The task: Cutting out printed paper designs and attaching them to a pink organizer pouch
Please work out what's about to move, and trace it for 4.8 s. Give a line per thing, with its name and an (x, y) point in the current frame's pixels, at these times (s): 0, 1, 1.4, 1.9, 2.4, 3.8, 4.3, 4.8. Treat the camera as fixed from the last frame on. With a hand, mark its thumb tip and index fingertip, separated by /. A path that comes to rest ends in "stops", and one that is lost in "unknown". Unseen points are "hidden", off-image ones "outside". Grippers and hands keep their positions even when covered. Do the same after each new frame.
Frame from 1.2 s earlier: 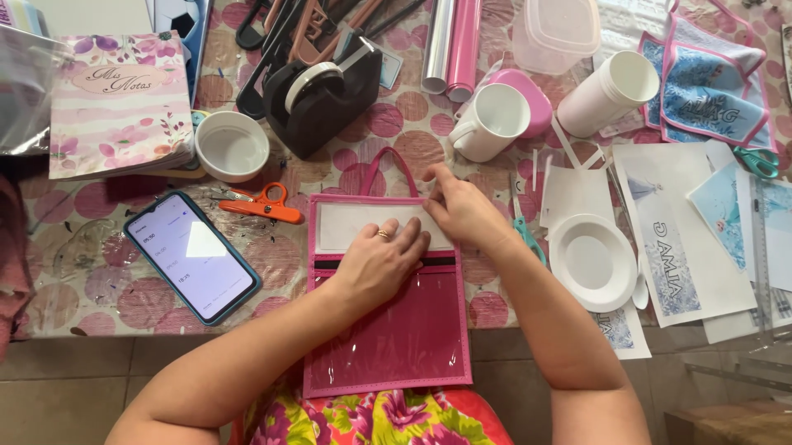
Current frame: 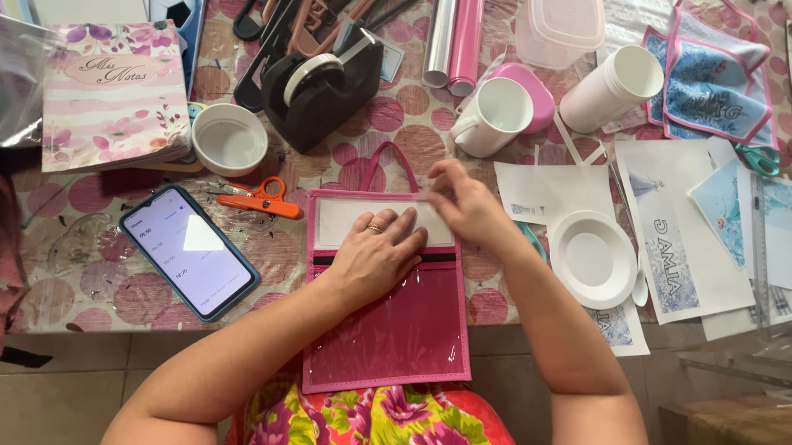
left hand: (419, 260)/(423, 231) (419, 259)/(428, 227) (324, 119)/(330, 75) (308, 89)/(322, 60) (331, 71)/(339, 78) (301, 245)/(317, 238) (298, 246)/(313, 234) (295, 248)/(325, 238)
right hand: (430, 199)/(429, 175) (431, 203)/(440, 185) (376, 84)/(365, 52) (354, 50)/(359, 39) (377, 32)/(376, 28) (348, 234)/(351, 231) (337, 233)/(348, 235) (340, 234)/(350, 237)

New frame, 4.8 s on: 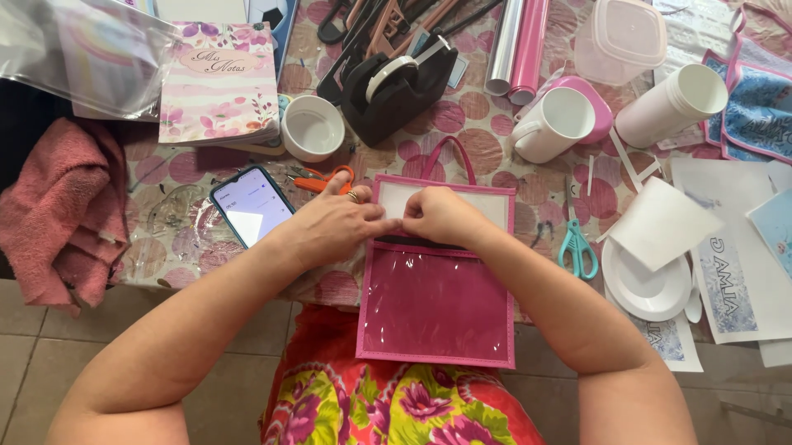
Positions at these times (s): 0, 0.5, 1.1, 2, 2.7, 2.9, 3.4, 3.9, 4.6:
pink organizer pouch with white paper panel: (438, 269) (438, 269) (438, 269) (438, 269) (438, 269) (438, 269) (438, 269) (441, 268) (470, 311)
left hand: (361, 233)/(388, 226) (366, 220)/(382, 220) (396, 72)/(409, 67) (448, 228)/(450, 219) (441, 251)/(457, 234) (443, 250)/(458, 233) (448, 249)/(458, 234) (402, 306)/(407, 256) (410, 336)/(398, 267)
right hand: (402, 224)/(410, 228) (428, 185)/(437, 174) (444, 47)/(443, 42) (505, 158)/(501, 149) (473, 231)/(474, 228) (472, 230)/(474, 226) (482, 233)/(490, 219) (533, 252)/(533, 225) (523, 275)/(518, 250)

